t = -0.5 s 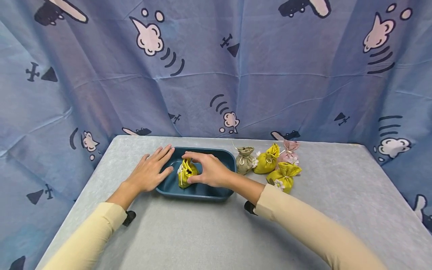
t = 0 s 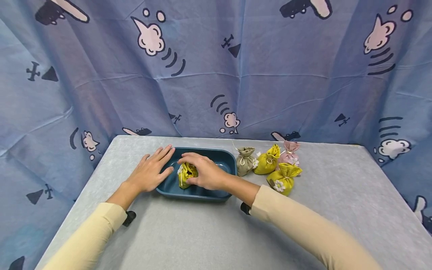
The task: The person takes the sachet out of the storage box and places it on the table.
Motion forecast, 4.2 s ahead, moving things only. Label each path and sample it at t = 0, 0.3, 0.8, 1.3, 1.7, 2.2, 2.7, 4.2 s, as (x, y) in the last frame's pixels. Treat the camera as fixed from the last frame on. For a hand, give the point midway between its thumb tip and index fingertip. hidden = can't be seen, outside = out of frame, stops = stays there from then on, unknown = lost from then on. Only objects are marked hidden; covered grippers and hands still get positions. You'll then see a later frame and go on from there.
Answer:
yellow drawstring sachet with white flower: (187, 175) (187, 177) (188, 177) (193, 173) (204, 171) (225, 165) (248, 169) (259, 184)
right hand: (189, 172) (191, 170) (195, 168) (200, 164) (212, 161) (236, 154) (260, 158) (268, 175)

